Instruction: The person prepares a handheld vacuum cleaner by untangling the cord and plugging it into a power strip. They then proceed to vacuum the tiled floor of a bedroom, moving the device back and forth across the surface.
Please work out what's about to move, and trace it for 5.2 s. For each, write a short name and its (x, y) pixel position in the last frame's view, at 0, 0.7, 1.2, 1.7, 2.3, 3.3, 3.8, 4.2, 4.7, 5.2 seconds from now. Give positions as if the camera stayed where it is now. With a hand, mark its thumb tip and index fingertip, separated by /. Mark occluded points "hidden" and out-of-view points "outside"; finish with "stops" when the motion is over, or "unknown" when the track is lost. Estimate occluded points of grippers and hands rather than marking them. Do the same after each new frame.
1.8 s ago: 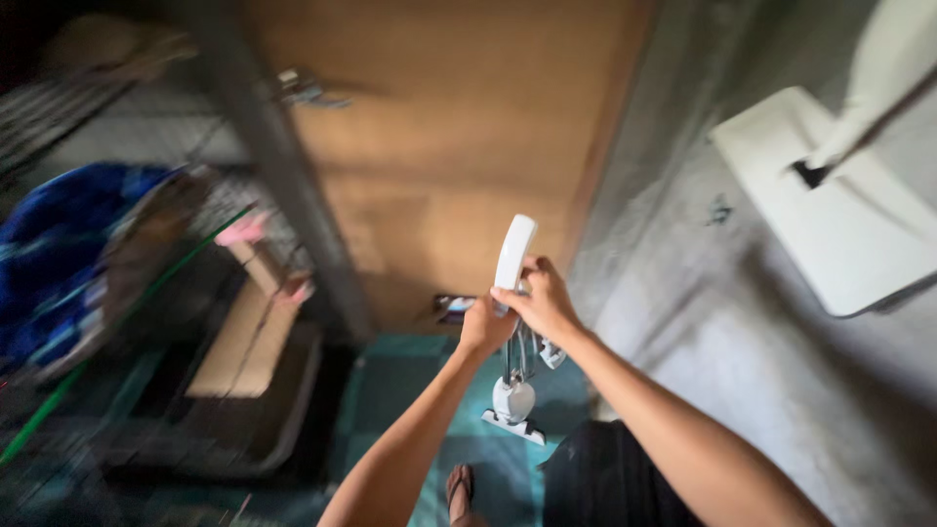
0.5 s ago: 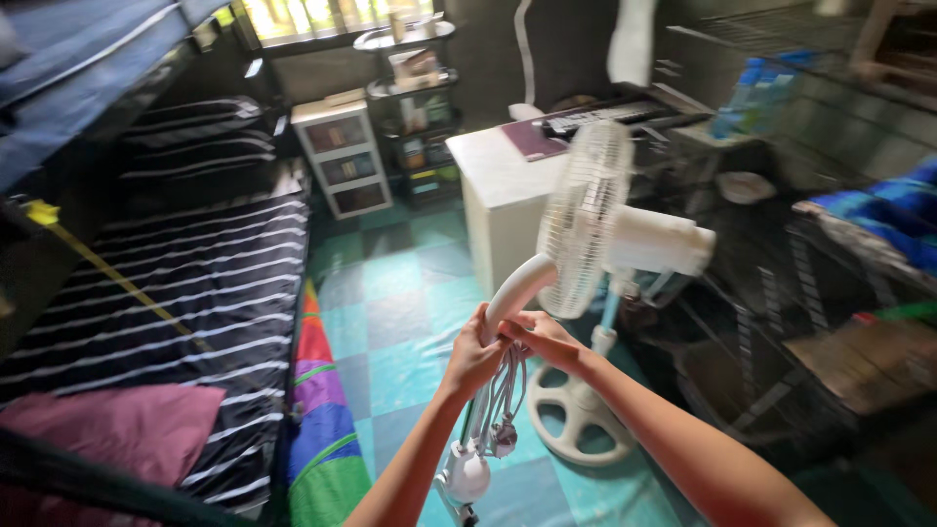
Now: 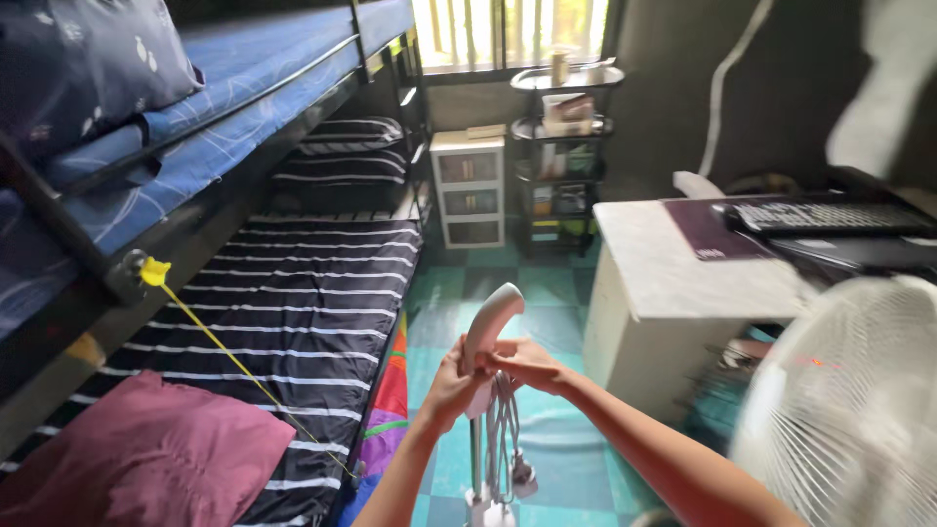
white stick vacuum cleaner: (477, 417) (485, 235) (520, 182) (533, 160) (548, 169) (560, 183) (558, 184) (561, 186) (562, 167) (562, 167)
grey power cord with plug: (505, 425) (498, 238) (526, 188) (541, 160) (555, 171) (567, 198) (567, 198) (570, 204) (570, 185) (570, 195)
left hand: (492, 370)/(489, 347) (507, 203)/(512, 189) (535, 164)/(544, 150) (543, 142)/(554, 133) (563, 148)/(570, 143) (565, 159)/(569, 155) stops
right hand: (487, 360)/(479, 358) (498, 194)/(503, 205) (531, 162)/(533, 163) (552, 141)/(550, 144) (573, 175)/(572, 172) (579, 186)/(574, 191) (575, 192)/(569, 192) (578, 196)/(574, 197) (569, 177)/(571, 184) (577, 179)/(574, 189)

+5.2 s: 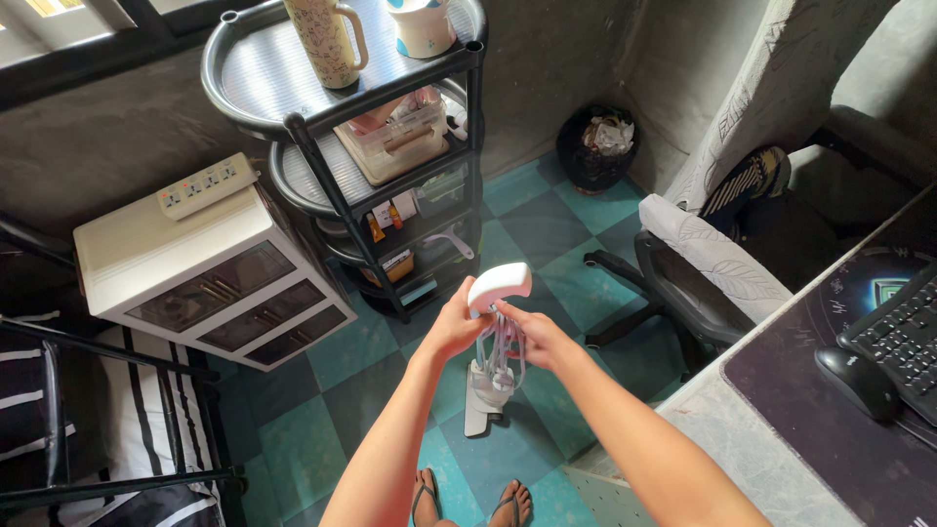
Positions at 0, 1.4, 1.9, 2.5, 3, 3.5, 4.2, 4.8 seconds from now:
white stick vacuum cleaner: (489, 346) (491, 350) (474, 352) (469, 359) (475, 355) (479, 357) (495, 355) (492, 339)
grey power cord with plug: (505, 347) (534, 344) (533, 346) (542, 327) (546, 333) (558, 288) (559, 266) (515, 205)
left hand: (493, 316)/(485, 296) (504, 317)/(495, 293) (480, 322)/(470, 300) (471, 326)/(464, 308) (477, 327)/(469, 311) (494, 334)/(481, 313) (519, 338)/(519, 280) (509, 312)/(487, 265)
right hand: (502, 306)/(498, 316) (546, 310)/(544, 298) (547, 325)/(551, 315) (582, 316)/(575, 293) (582, 306)/(573, 294) (574, 238)/(574, 231) (536, 228)/(521, 219) (538, 212)/(539, 198)

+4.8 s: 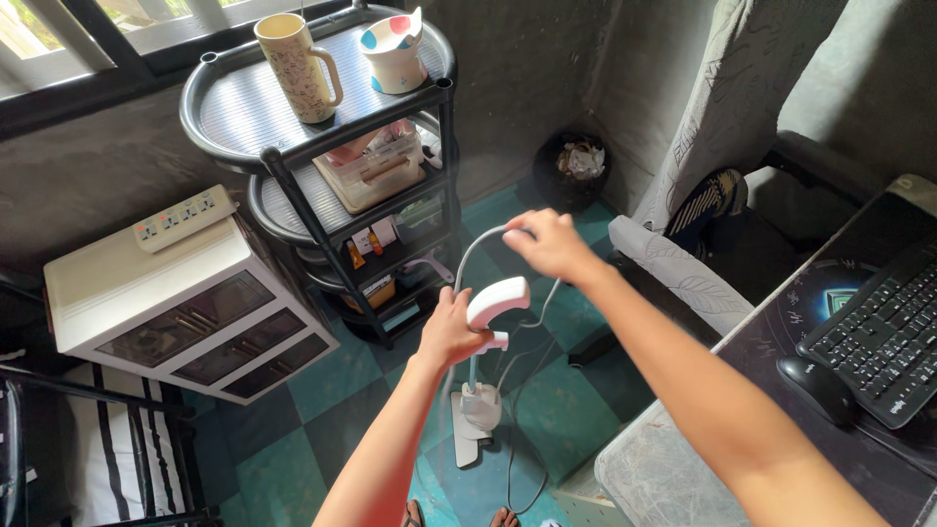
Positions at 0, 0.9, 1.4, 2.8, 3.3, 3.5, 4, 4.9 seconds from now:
white stick vacuum cleaner: (474, 365) (472, 373) (479, 372) (464, 378) (448, 386) (472, 384) (425, 382) (260, 395)
grey power cord with plug: (490, 234) (471, 288) (452, 319) (507, 331) (515, 301) (519, 341) (501, 302) (282, 335)
left hand: (490, 337)/(467, 292) (478, 338)/(472, 307) (460, 309)/(455, 321) (474, 326)/(469, 291) (446, 337)/(448, 290) (487, 344)/(484, 281) (409, 334)/(410, 313) (243, 319)/(230, 269)
right hand: (512, 240)/(512, 227) (461, 320)/(461, 303) (474, 338)/(477, 290) (499, 276)/(493, 280) (552, 271)/(545, 270) (502, 282)/(500, 280) (563, 280)/(559, 278) (252, 276)/(249, 275)

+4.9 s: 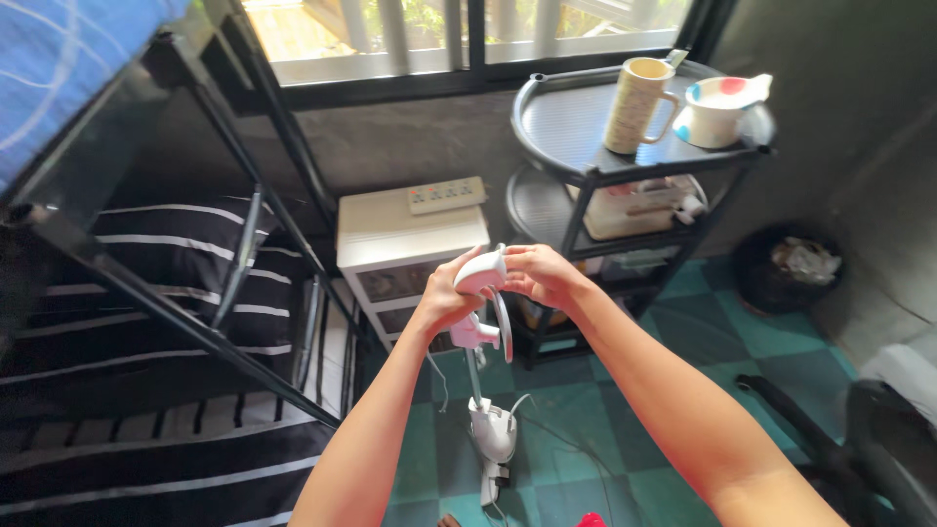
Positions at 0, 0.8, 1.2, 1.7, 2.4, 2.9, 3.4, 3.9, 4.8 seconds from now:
white stick vacuum cleaner: (473, 369) (426, 302) (436, 265) (441, 241) (424, 257) (413, 271) (429, 271) (423, 255) (442, 267)
grey power cord with plug: (504, 322) (455, 253) (486, 181) (489, 162) (442, 157) (420, 185) (431, 191) (430, 198) (442, 172)
left hand: (481, 296)/(483, 247) (425, 242)/(439, 209) (429, 208)/(438, 184) (428, 200)/(441, 166) (396, 201)/(391, 184) (374, 216)/(371, 200) (403, 235)/(397, 224) (398, 219)/(393, 213) (417, 217)/(387, 211)
right hand: (498, 260)/(490, 256) (446, 213)/(437, 217) (451, 180)/(441, 184) (435, 254)/(424, 244) (469, 185)/(472, 197) (470, 182)/(483, 193) (456, 179)/(453, 173) (443, 192)/(440, 184) (459, 274)/(465, 275)

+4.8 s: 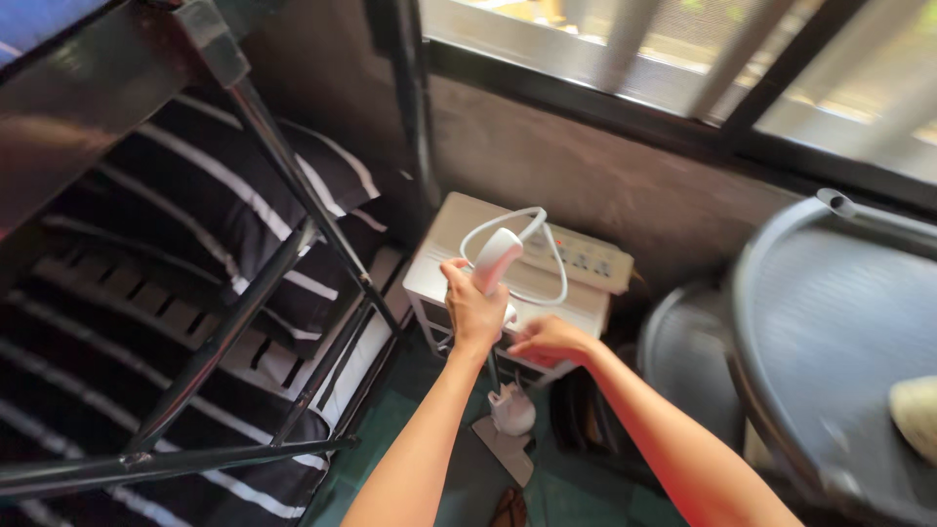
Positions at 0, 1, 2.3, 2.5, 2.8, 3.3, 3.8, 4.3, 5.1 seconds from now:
white stick vacuum cleaner: (492, 363) outside outside outside outside outside outside outside outside
grey power cord with plug: (549, 278) outside outside outside stops
left hand: (495, 282)/(463, 259) outside (676, 526)/(644, 472) outside/(684, 522) outside outside outside outside outside
right hand: (514, 352)/(522, 352) outside outside outside outside outside outside outside outside

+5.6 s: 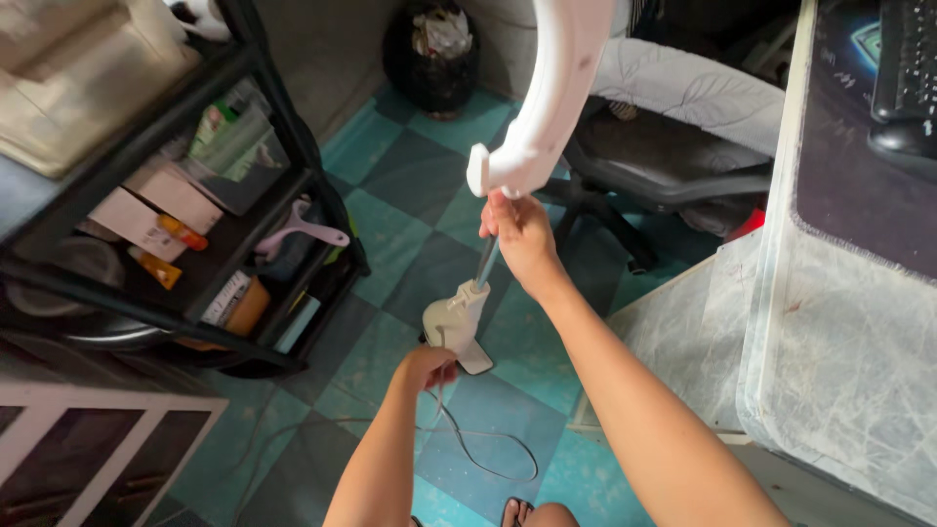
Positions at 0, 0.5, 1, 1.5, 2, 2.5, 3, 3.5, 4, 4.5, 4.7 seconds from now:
white stick vacuum cleaner: (490, 249) (489, 277) (486, 290) (437, 326) (461, 324) (456, 314) (460, 285) (450, 296) (429, 314) (421, 283) (454, 268)
grey power cord with plug: (442, 403) (379, 428) (417, 386) (408, 395) (447, 354) (443, 346) (446, 337) (403, 408) (450, 432) (477, 433) (477, 433)
left hand: (460, 355)/(457, 366) (410, 352)/(408, 368) (399, 276)/(433, 266) (429, 316)/(432, 302) (446, 308)/(409, 274) (439, 292)/(445, 289) (460, 276)/(463, 279) (444, 292)/(443, 325) (459, 323)/(429, 291) (429, 256)/(390, 235) (472, 261)/(412, 231)
right hand: (496, 193)/(494, 224) (485, 251)/(486, 256) (473, 268)/(485, 283) (448, 315)/(443, 305) (469, 232)/(431, 256) (456, 224)/(413, 248) (474, 205)/(438, 229) (442, 228)/(412, 254) (425, 236)/(436, 286) (487, 311)/(488, 291) (475, 320)/(477, 294)

